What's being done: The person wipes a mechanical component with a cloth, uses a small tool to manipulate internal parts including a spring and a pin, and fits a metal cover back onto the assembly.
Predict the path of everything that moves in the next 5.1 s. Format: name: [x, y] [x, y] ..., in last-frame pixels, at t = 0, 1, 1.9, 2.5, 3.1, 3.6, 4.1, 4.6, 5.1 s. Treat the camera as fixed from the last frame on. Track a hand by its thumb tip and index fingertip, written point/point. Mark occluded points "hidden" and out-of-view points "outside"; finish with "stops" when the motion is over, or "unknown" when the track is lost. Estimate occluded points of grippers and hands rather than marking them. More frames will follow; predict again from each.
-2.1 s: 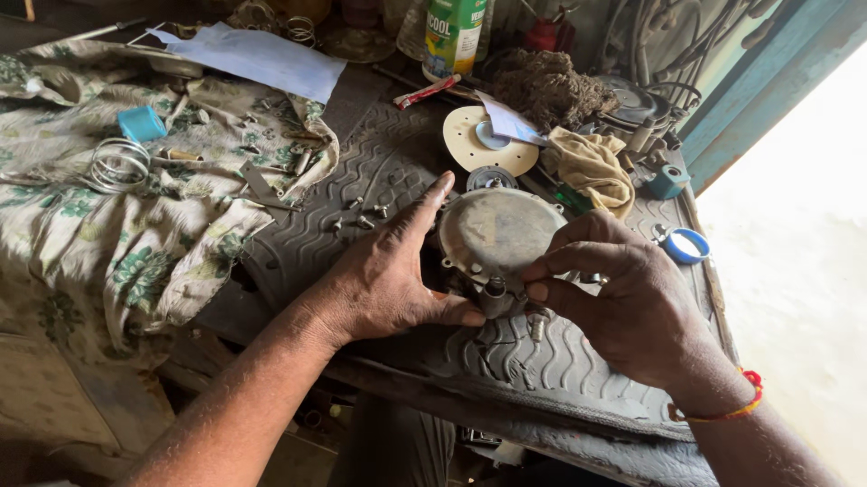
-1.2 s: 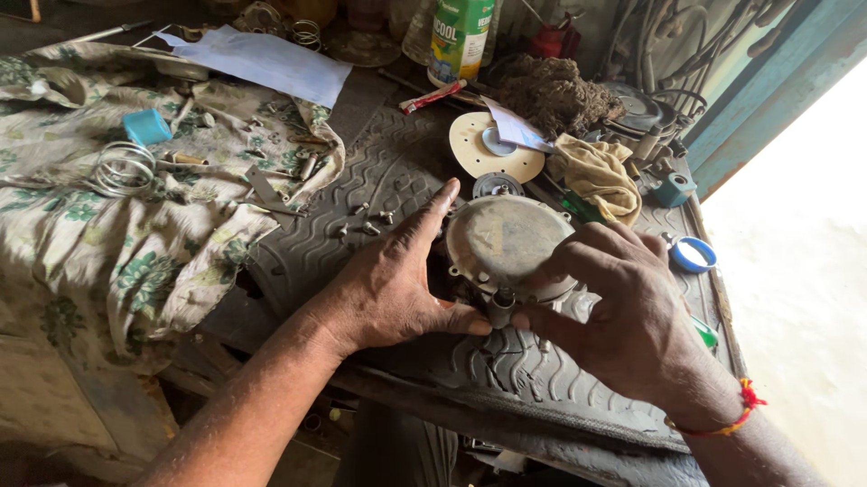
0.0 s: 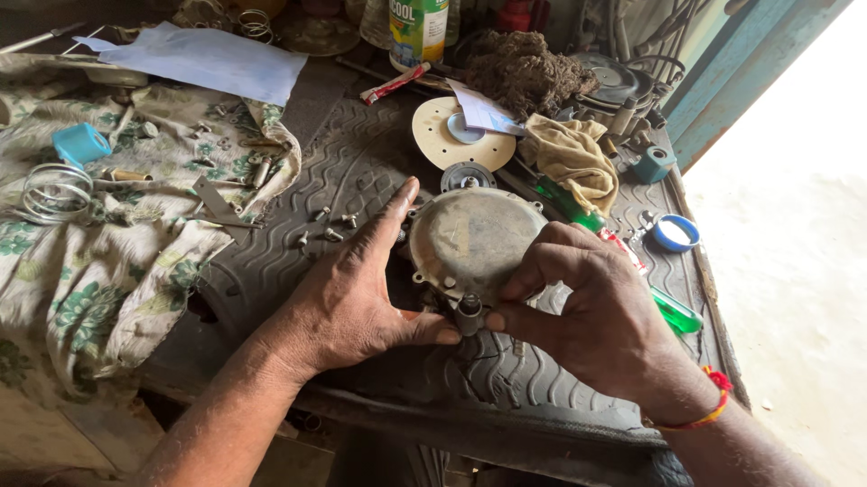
left hand: [455, 342]/[409, 175] [457, 340]/[410, 177] [454, 335]/[407, 175] [454, 339]/[409, 176] [457, 340]/[409, 176] [456, 337]/[409, 174] [460, 337]/[409, 180] [461, 339]/[407, 179] [267, 233]/[265, 211]

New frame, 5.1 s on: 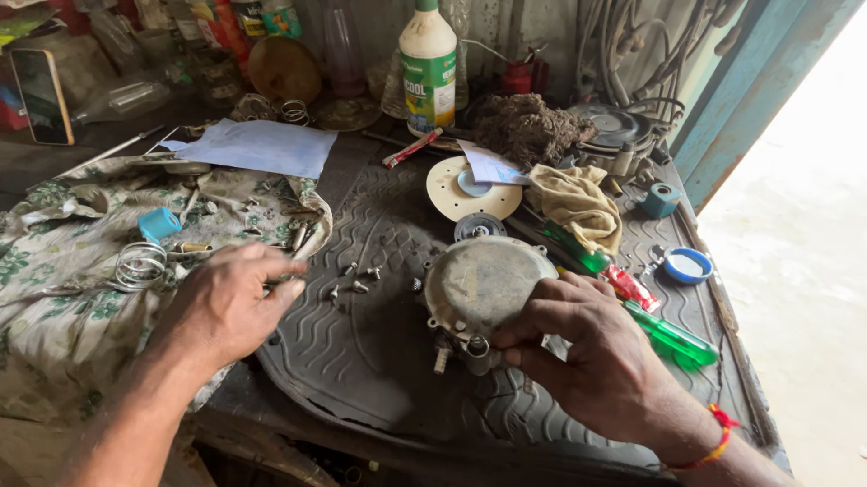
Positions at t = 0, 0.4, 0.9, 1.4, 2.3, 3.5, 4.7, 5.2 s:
L-shaped hex key: hidden hidden hidden [291, 279] [482, 175] [488, 193] [490, 203] [483, 201]
left hand: [305, 287]/[303, 268] [294, 283]/[294, 282] [294, 282]/[295, 281] [281, 285]/[286, 273] [452, 158]/[456, 157] [496, 216]/[495, 207] [491, 221]/[497, 214] [482, 191]/[496, 181]
right hand: [506, 360]/[506, 344] [508, 352]/[510, 322] [563, 288]/[567, 268] [556, 295]/[559, 265] [516, 191]/[509, 174] [499, 187]/[497, 174] [496, 191]/[487, 175] [503, 226]/[504, 215]

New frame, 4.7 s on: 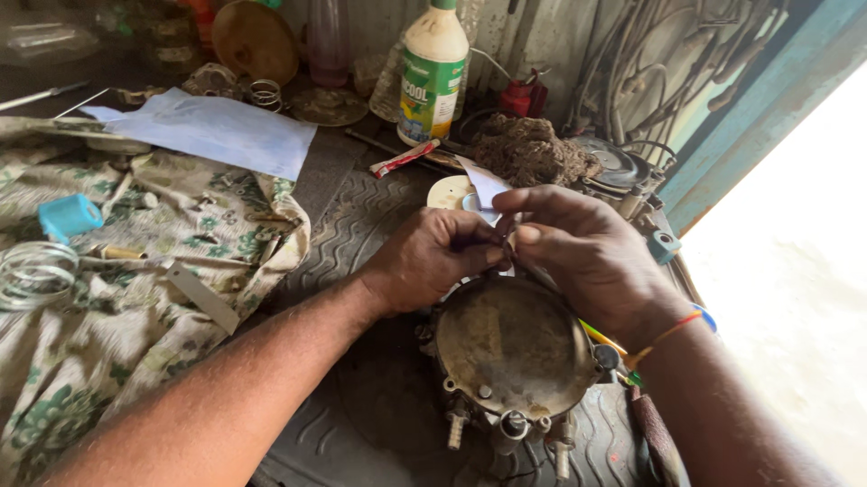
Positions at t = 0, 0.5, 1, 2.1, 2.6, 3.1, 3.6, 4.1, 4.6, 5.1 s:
L-shaped hex key: [511, 241] [504, 238] [496, 235] [506, 238] [495, 230] [496, 227] [497, 225] [493, 232] [489, 233] [493, 179]
left hand: [501, 257]/[507, 249] [513, 230]/[520, 216] [479, 200]/[496, 219] [516, 241]/[525, 239] [488, 185]/[499, 204] [506, 230]/[513, 237] [484, 195]/[501, 196] [479, 186]/[495, 220] [483, 185]/[486, 216] [460, 162]/[477, 194]
right hand: [521, 229]/[507, 206] [513, 264]/[510, 249] [527, 280]/[508, 275] [524, 283]/[509, 273] [520, 279]/[506, 273] [513, 275]/[501, 267] [511, 276]/[501, 272] [511, 276]/[497, 265] [502, 267]/[498, 246] [505, 224]/[511, 210]

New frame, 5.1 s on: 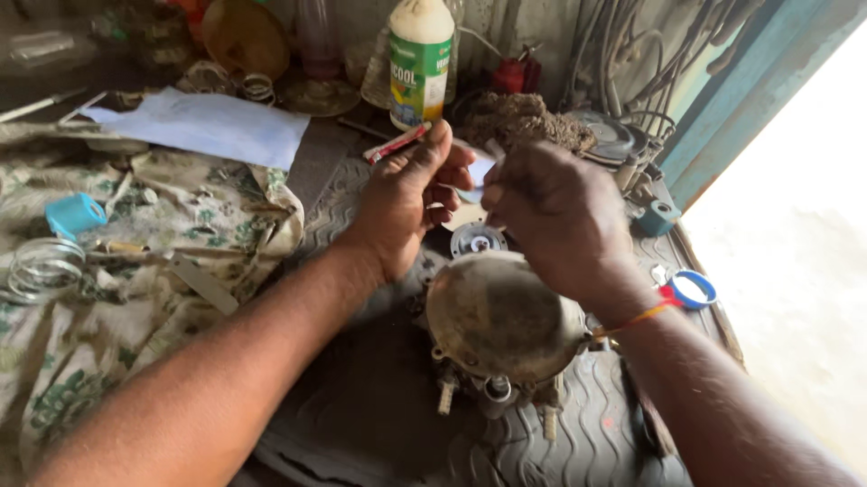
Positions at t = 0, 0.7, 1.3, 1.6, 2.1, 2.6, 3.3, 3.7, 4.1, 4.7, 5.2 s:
L-shaped hex key: [477, 153] [558, 316] [529, 365] [534, 362] [547, 349] [530, 362] [552, 338] [549, 346] [545, 349] [570, 328] [565, 340]
left hand: [442, 136]/[462, 169] [511, 294]/[508, 262] [510, 298]/[509, 264] [510, 298]/[511, 264] [512, 298]/[512, 264] [517, 298]/[512, 264] [515, 291]/[517, 259] [519, 291]/[518, 257] [517, 289]/[518, 259] [510, 294]/[521, 250] [512, 297]/[525, 251]
right hand: [490, 198]/[497, 183] [558, 335]/[551, 277] [552, 356]/[529, 337] [552, 359]/[534, 328] [535, 305]/[546, 297] [522, 333]/[489, 293] [523, 293]/[572, 322] [582, 312]/[572, 284] [579, 323]/[644, 335] [612, 341]/[535, 345] [599, 353]/[549, 342]

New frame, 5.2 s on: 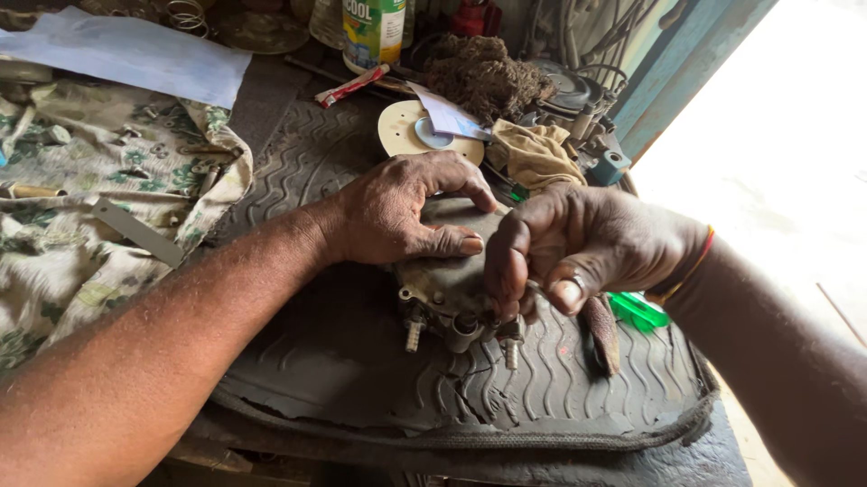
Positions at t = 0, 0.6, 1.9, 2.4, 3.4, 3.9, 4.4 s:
round metal regulator housing: [463, 268] [463, 268] [463, 268] [463, 268] [471, 262] [519, 185] [484, 271]
L-shaped hex key: [532, 287] [499, 324] hidden hidden hidden hidden hidden
left hand: [479, 253]/[490, 208] [481, 251]/[489, 209] [449, 201]/[432, 212] [451, 201]/[433, 212] [449, 183]/[440, 228] [428, 122]/[464, 146] [438, 165]/[460, 202]
right hand: [565, 296]/[517, 290] [515, 293]/[510, 287] [548, 271]/[533, 264] [574, 244]/[558, 227] [553, 273]/[539, 249] [557, 302]/[598, 207] [553, 377]/[584, 311]

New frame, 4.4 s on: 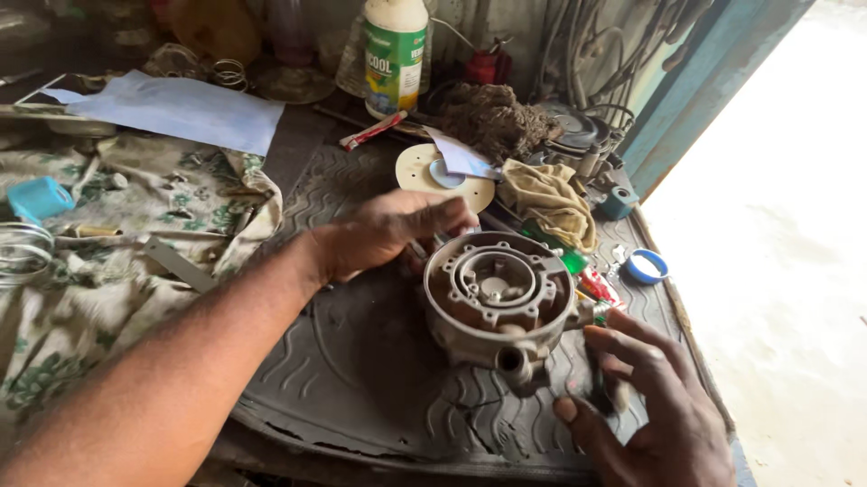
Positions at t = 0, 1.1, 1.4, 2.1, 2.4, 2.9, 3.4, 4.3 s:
round metal regulator housing: [499, 298] [491, 327] [486, 320] [499, 343] [530, 322] stops
beige cloth rag: [549, 200] [549, 200] [549, 200] [561, 175] [552, 186] [583, 105] [476, 119] [467, 150]
left hand: [454, 203]/[476, 233] [442, 194]/[428, 251] [442, 228]/[413, 259] [392, 401]/[403, 380] [428, 197]/[422, 222] [493, 98]/[506, 111] [489, 117]/[538, 116] [523, 244]/[534, 236]
right hand: [568, 402]/[597, 338] [587, 341]/[566, 277] [575, 324]/[579, 277] [520, 228]/[512, 217] [552, 207]/[559, 177] [624, 80]/[628, 86] [492, 171]/[488, 86] [489, 174]/[493, 159]

